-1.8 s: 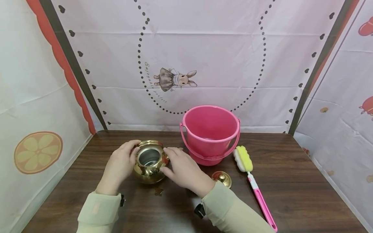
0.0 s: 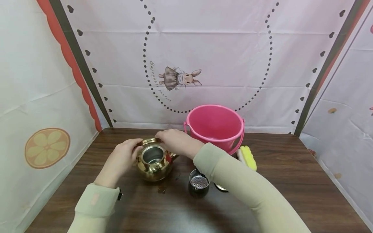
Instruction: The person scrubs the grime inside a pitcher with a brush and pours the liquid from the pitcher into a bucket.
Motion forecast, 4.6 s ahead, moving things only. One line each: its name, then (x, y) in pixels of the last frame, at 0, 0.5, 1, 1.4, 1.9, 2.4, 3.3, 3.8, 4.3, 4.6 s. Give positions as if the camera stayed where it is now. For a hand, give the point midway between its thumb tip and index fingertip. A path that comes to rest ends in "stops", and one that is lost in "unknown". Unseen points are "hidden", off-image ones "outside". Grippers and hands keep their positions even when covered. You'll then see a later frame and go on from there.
gold metal teapot: (154, 161) (154, 163) (154, 164) (153, 162) (152, 157) (151, 151) (157, 135) (166, 125) (181, 114) (193, 110)
left hand: (136, 143) (136, 146) (136, 146) (134, 142) (131, 136) (130, 127) (138, 104) (147, 91) (165, 79) (177, 76)
right hand: (151, 142) (151, 144) (152, 144) (150, 141) (148, 134) (148, 126) (157, 104) (167, 92) (185, 82) (197, 78)

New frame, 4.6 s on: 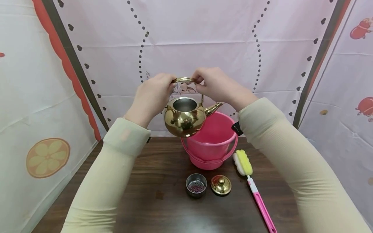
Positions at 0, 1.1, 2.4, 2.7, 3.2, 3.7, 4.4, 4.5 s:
gold metal teapot: (185, 115) (206, 109) (206, 113) (208, 112) (208, 105) stops
left hand: (168, 84) (193, 85) (193, 105) (195, 108) (196, 116) (196, 124) (194, 130) (193, 131)
right hand: (187, 85) (210, 87) (208, 106) (209, 110) (209, 116) (209, 122) (209, 129) (209, 129)

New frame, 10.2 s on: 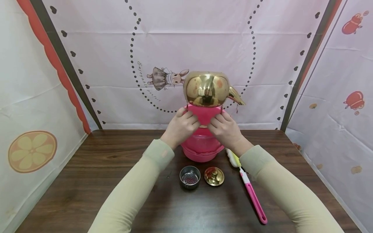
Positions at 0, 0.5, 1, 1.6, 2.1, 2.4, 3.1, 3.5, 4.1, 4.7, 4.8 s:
gold metal teapot: (206, 89) (207, 89) (208, 87) (204, 83) (205, 84) (205, 83) (204, 90) (201, 94) (197, 95) (195, 100) (195, 102)
left hand: (187, 121) (188, 122) (188, 121) (186, 121) (186, 120) (187, 119) (186, 113) (184, 112) (181, 106) (178, 95) (178, 93)
right hand: (205, 123) (206, 124) (208, 123) (204, 121) (205, 119) (205, 118) (203, 115) (200, 113) (196, 108) (195, 98) (194, 97)

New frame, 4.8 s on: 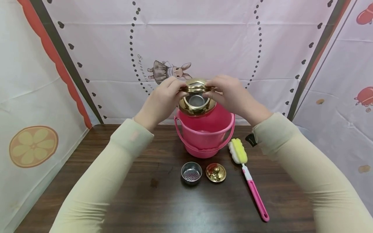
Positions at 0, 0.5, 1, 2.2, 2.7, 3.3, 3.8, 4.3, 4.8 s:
gold metal teapot: (197, 98) (194, 105) (190, 107) (170, 114) (162, 120) (157, 130) (151, 138) (149, 145) (150, 151)
left hand: (179, 89) (177, 85) (174, 80) (151, 79) (143, 84) (138, 96) (134, 107) (132, 119) (131, 128)
right hand: (196, 93) (193, 89) (190, 85) (166, 87) (158, 93) (152, 104) (147, 115) (143, 124) (143, 133)

